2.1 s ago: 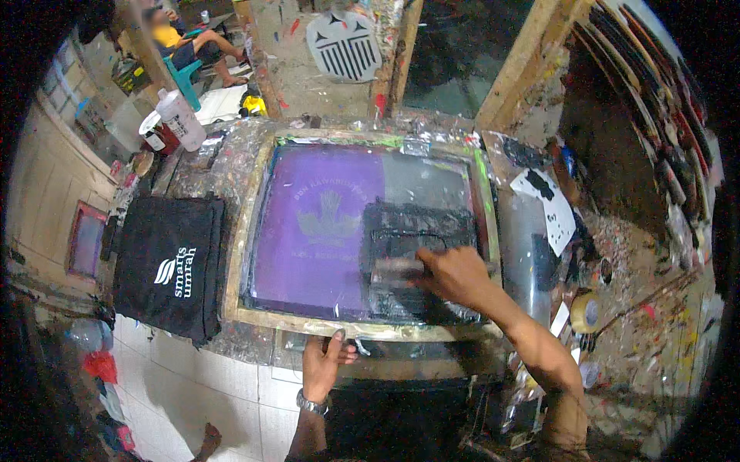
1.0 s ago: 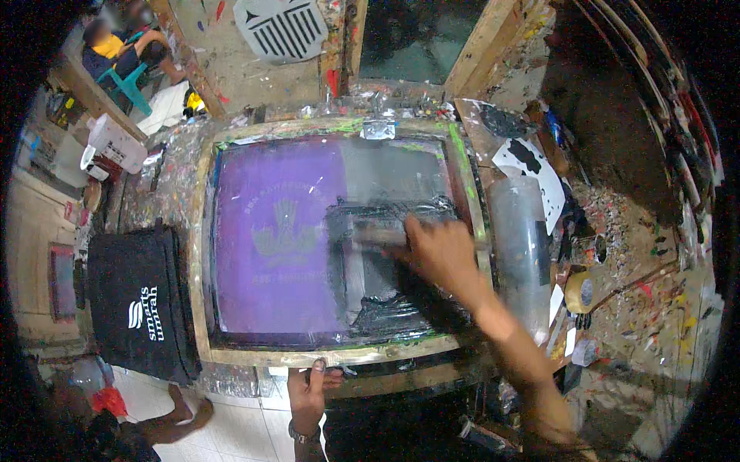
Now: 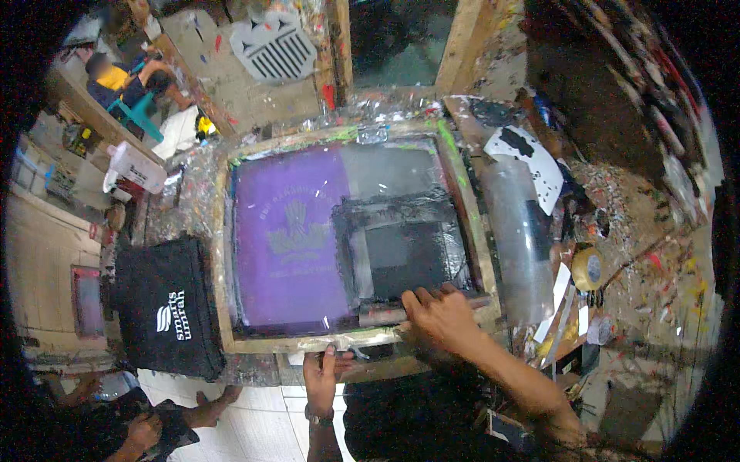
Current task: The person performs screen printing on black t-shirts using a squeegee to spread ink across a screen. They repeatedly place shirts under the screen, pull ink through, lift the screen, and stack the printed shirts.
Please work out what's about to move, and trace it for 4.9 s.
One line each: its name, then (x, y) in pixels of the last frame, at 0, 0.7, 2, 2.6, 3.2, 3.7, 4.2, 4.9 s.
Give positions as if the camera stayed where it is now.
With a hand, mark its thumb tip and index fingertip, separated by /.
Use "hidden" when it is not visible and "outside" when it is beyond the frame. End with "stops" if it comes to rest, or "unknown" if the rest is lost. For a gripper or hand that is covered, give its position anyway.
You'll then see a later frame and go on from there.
wooden screen printing frame with purple mesh: (353, 233) (331, 180) (342, 46) (308, 68) (320, 21) (309, 39) (306, 42) (290, 62)
wooden squeegee: (416, 310) (428, 85) outside hidden hidden hidden hidden hidden
black fabric bag with logo: hidden (358, 247) (188, 334) (188, 334) hidden hidden hidden hidden
black fabric bag with logo: (169, 307) (169, 307) (169, 307) (169, 307) (313, 298) (339, 280) (346, 279) (338, 282)
left hand: (329, 346)/(332, 345) (272, 231)/(245, 229) (349, 127)/(264, 89) (292, 177)/(276, 162) (357, 306)/(345, 279) (448, 296)/(440, 259) (457, 303)/(452, 262) (482, 268)/(474, 226)
right hand: (405, 319)/(413, 298) (367, 95)/(445, 63) outside outside outside outside outside outside

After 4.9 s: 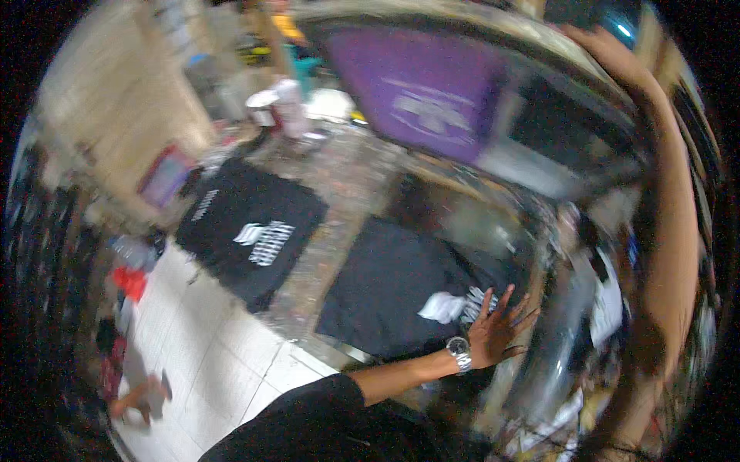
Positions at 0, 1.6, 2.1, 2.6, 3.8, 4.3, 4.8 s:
wooden screen printing frame with purple mesh: (486, 104) hidden (505, 125) (497, 240) (445, 268) stops
wooden squeegee: hidden hidden hidden (541, 248) (458, 354) (502, 267) (500, 258)
black fabric bag with logo: (414, 295) (443, 298) (444, 292) (468, 329) (468, 329) hidden hidden
left hand: (526, 359)/(542, 319) (393, 355)/(405, 316) (396, 349)/(403, 320) (366, 269)/(346, 234) (360, 329)/(356, 334) stops

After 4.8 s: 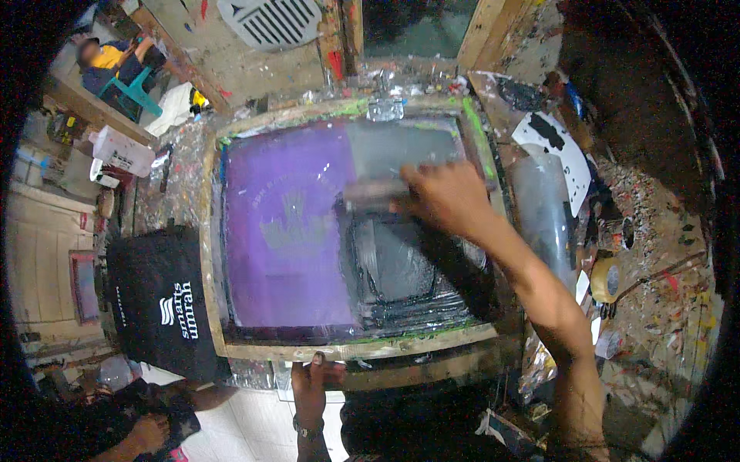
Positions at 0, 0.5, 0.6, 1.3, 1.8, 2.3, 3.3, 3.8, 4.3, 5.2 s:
wooden screen printing frame with purple mesh: (353, 225) (354, 234) (357, 229) (428, 113) (445, 270) (353, 227) (353, 234) (353, 235) (349, 229) (350, 228)
wooden squeegee: (410, 193) (421, 325) (421, 329) outside (462, 298) (421, 347) (421, 286) (406, 290) (413, 278) (419, 206)
black fabric bag with logo: hidden hidden hidden (380, 280) (450, 413) stops
left hand: (317, 354)/(318, 353) (312, 358)/(312, 355) (312, 353)/(310, 347) (259, 243)/(221, 242) (200, 378)/(179, 342) (287, 370)/(269, 361) (303, 351)/(297, 348) (305, 350)/(303, 344) (307, 349)/(311, 351) (302, 355)/(300, 354)
right hand: (390, 206)/(415, 178) (422, 332)/(427, 321) (414, 333)/(427, 320) outside/(523, 41) (396, 325)/(467, 244) (402, 374)/(410, 343) (412, 300)/(429, 274) (401, 297)/(404, 284) (407, 289)/(410, 256) (402, 222)/(425, 199)

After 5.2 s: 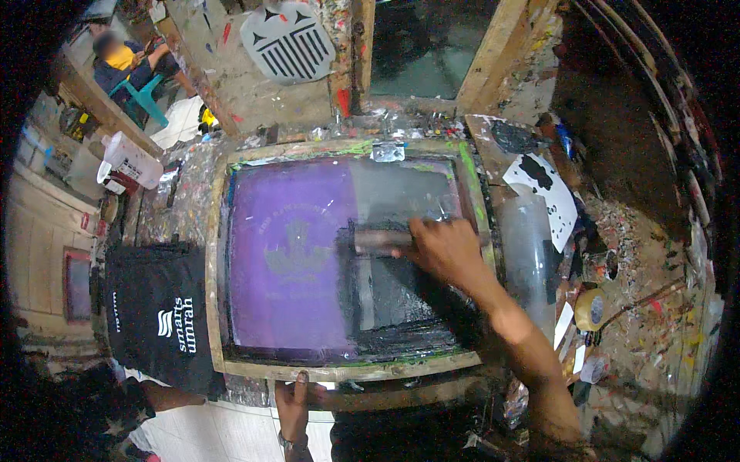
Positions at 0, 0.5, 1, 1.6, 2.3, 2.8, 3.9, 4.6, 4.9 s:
wooden screen printing frame with purple mesh: (350, 256) (353, 254) (402, 283) (483, 111) (376, 112) (362, 255) (349, 262) (351, 255) (349, 256)
wooden squeegee: (416, 239) (416, 341) (513, 178) hidden hidden (421, 359) (418, 291) (416, 322) (421, 257)
black fabric bag with logo: (445, 412) (445, 412) (445, 412) (461, 337) (405, 330) hidden hidden hidden hidden
left hand: (298, 372)/(296, 372) (282, 368)/(288, 367) (273, 271)/(236, 254) (395, 344)/(355, 317) (397, 352)/(351, 325) (321, 381)/(305, 367) (330, 382)/(310, 372) (328, 363)/(317, 357) (333, 367)/(313, 357)
right hand: (400, 253)/(422, 233) (397, 357)/(417, 336) (437, 231)/(539, 167) outside/(550, 22) outside (409, 385)/(418, 357) (414, 303)/(422, 279) (398, 338)/(414, 311) (408, 267)/(419, 249)

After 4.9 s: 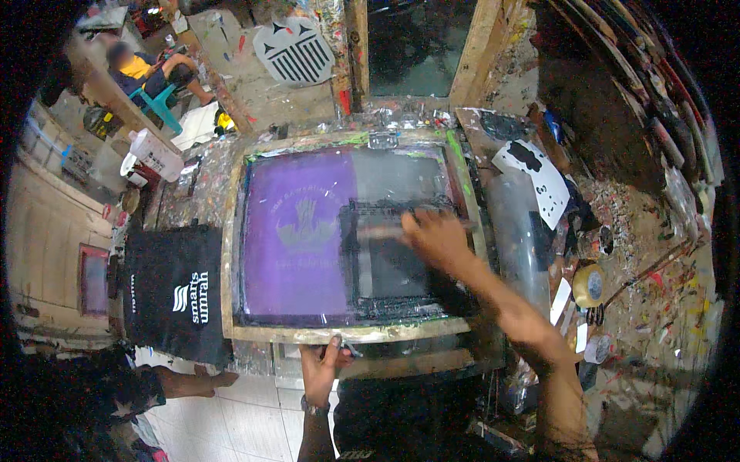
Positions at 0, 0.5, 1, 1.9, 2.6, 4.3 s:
wooden screen printing frame with purple mesh: (350, 233) (355, 237) (360, 236) (371, 95) (342, 37) (337, 40)
wooden squeegee: (414, 231) (407, 201) (418, 313) (403, 14) hidden hidden
black fabric bag with logo: hidden hidden hidden (377, 263) (204, 283) (204, 283)
left hand: (334, 337)/(317, 329) (334, 344)/(313, 333) (331, 338)/(319, 331) (286, 248)/(267, 246) (148, 193)/(104, 173) (233, 290)/(225, 287)
right hand: (403, 241)/(412, 223) (396, 212)/(410, 194) (411, 317)/(415, 305) (356, 12)/(450, 46) outside outside

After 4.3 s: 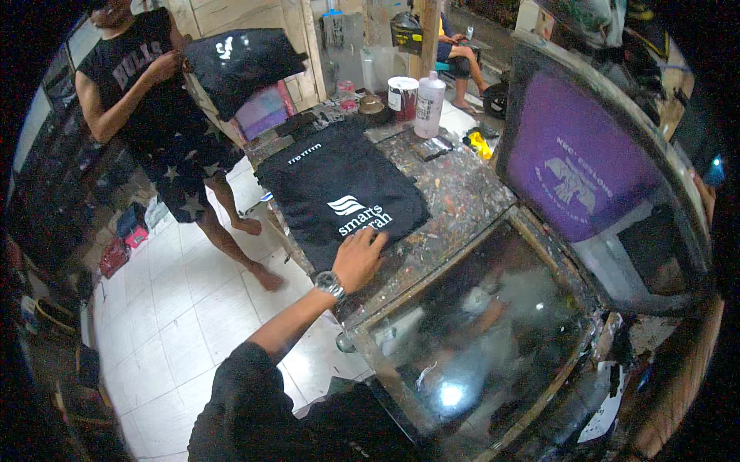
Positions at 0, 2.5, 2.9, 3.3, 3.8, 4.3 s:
wooden screen printing frame with purple mesh: (601, 191) hidden (614, 259) (496, 320) (481, 316) (486, 312)
wooden squeegee: hidden hidden (653, 230) (455, 408) (450, 410) (471, 401)
black fabric bag with logo: (341, 196) (465, 340) (493, 358) stops
left hand: (382, 249)/(380, 241) (427, 384)/(449, 357) (527, 383)/(536, 362) (398, 349)/(384, 350) (385, 351)/(375, 350) (396, 350)/(388, 347)

